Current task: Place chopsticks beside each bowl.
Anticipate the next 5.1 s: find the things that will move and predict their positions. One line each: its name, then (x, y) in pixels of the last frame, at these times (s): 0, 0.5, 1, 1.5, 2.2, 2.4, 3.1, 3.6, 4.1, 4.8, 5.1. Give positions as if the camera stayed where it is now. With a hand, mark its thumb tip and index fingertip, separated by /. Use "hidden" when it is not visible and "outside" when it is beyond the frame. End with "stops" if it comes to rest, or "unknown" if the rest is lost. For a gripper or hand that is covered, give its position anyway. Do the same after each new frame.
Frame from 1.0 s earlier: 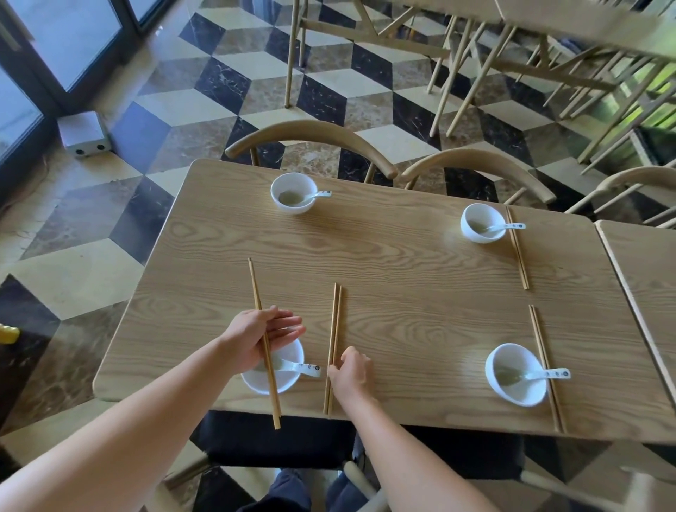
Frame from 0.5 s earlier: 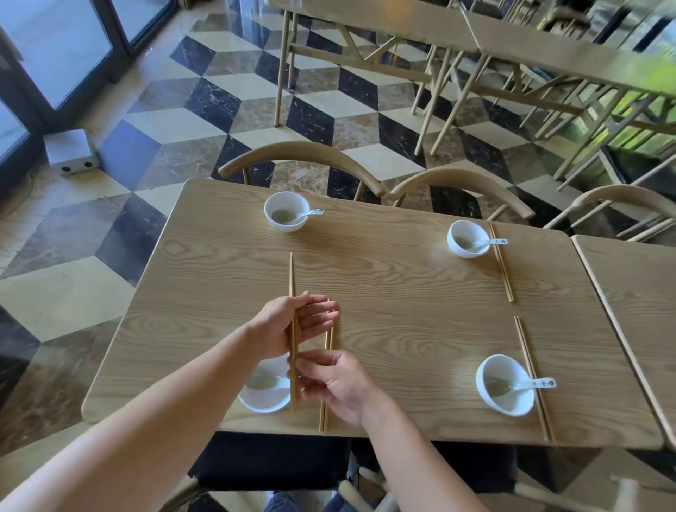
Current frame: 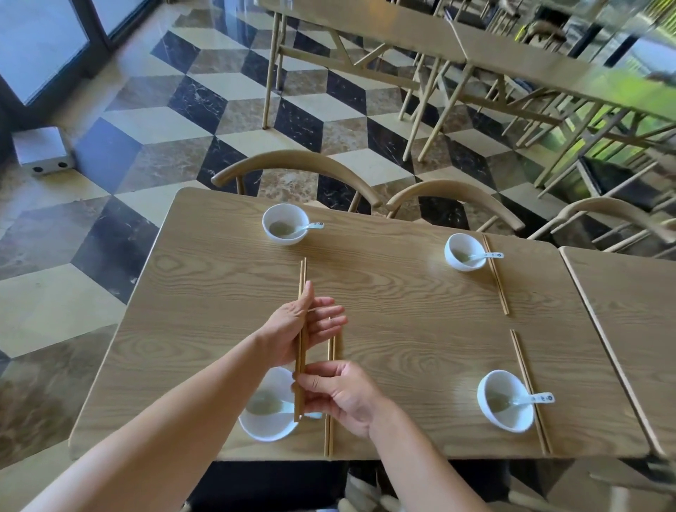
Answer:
pair of wooden chopsticks: (301, 340) (341, 273) (333, 259) (331, 258) stops
left hand: (313, 283)/(334, 305) (232, 294)/(208, 279) stops
right hand: (295, 380)/(290, 379) (336, 302)/(343, 298) (327, 284)/(334, 281) (329, 282)/(335, 282) (330, 277)/(337, 280) (330, 275)/(337, 279) (336, 308)/(342, 313) (324, 334)/(334, 333) (335, 336)/(335, 337) (320, 334)/(330, 337) (326, 336)/(331, 336)

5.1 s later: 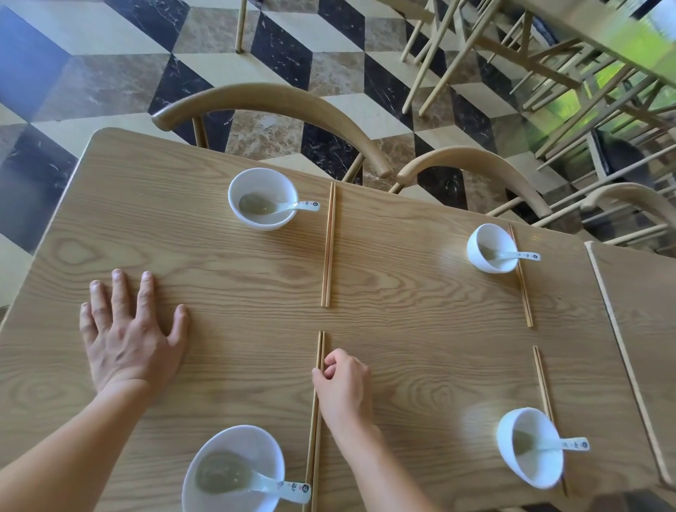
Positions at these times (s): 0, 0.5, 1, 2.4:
right hand: (316, 363)/(322, 363) (314, 362)/(324, 364) (313, 387)/(320, 382) (308, 410)/(324, 405)

